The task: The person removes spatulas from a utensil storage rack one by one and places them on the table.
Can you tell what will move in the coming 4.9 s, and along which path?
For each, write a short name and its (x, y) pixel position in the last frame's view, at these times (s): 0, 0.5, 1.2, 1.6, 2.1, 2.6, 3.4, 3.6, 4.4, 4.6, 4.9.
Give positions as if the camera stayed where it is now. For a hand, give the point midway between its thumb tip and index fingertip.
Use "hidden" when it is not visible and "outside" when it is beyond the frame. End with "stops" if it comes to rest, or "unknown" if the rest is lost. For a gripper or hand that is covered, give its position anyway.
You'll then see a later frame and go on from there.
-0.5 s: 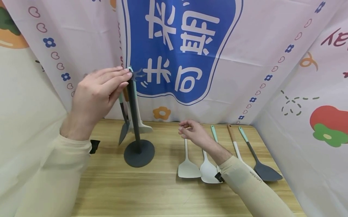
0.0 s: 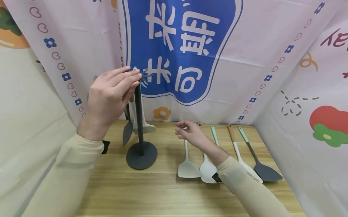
dark gray utensil rack: (140, 122) (139, 123) (139, 122) (139, 121) (139, 120) (149, 119) (173, 119) stops
dark gray spatula with mint handle: (128, 115) (127, 115) (126, 114) (126, 114) (126, 114) (136, 115) (165, 116) stops
white spatula with wooden handle: (132, 108) (132, 109) (131, 108) (131, 108) (131, 108) (138, 109) (163, 109) stops
cream spatula with mint handle: (142, 105) (141, 106) (140, 105) (140, 105) (140, 105) (144, 103) (170, 105) stops
left hand: (135, 79) (133, 81) (101, 79) (104, 92) (109, 100) (111, 101) (122, 105) (125, 106) (150, 121) (155, 122) (160, 122)
right hand: (171, 127) (157, 127) (139, 120) (134, 120) (133, 121) (142, 119) (167, 117) stops

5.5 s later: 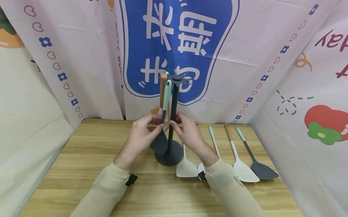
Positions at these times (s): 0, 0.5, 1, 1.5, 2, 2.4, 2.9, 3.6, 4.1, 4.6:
dark gray spatula with mint handle: (163, 116) (159, 117) (150, 117) (145, 122) (142, 130) (142, 137) (144, 143) (146, 147) stops
left hand: (158, 122) (155, 123) (146, 123) (141, 126) (138, 133) (138, 138) (140, 145) (142, 147) (141, 148) (139, 140)

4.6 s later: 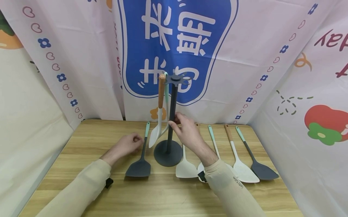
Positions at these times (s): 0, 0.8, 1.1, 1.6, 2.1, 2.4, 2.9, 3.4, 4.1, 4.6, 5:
white spatula with wooden handle: (160, 112) (160, 112) (160, 112) (160, 112) (160, 112) (160, 112) (160, 112) (160, 111) (155, 111) (146, 113) (140, 114)
left hand: (139, 141) (138, 124) (137, 120) (137, 116) (145, 111) (149, 109) (155, 108) (156, 107) (151, 107) (142, 107) (137, 110)

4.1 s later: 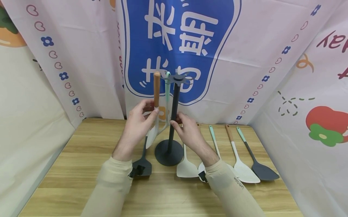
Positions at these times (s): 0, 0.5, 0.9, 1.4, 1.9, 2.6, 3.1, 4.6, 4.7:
white spatula with wooden handle: (157, 111) (148, 112) (142, 114) (138, 118) (133, 123) (127, 134) (125, 140) (122, 150) (122, 150)
left hand: (153, 106) (144, 107) (139, 109) (135, 114) (132, 118) (126, 126) (125, 130) (122, 139) (122, 140)

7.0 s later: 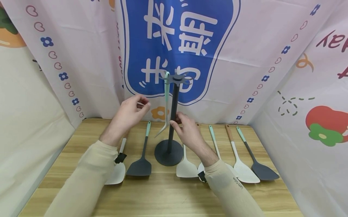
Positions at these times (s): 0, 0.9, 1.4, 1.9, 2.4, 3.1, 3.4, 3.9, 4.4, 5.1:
cream spatula with mint handle: (166, 105) (167, 105) (166, 104) (161, 102) (153, 103) (139, 109) (129, 111) (116, 114) (104, 123) (96, 136)
left hand: (145, 104) (161, 99) (163, 98) (158, 95) (150, 94) (136, 98) (127, 100) (112, 102) (100, 109) (94, 121)

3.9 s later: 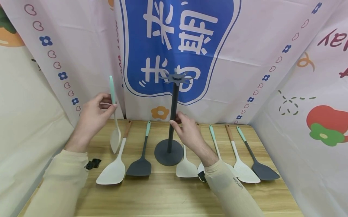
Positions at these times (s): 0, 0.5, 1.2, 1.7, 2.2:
cream spatula with mint handle: (115, 114) (104, 122) (96, 136) (96, 144) (98, 148)
left hand: (112, 101) (100, 109) (94, 121) (94, 127) (98, 130)

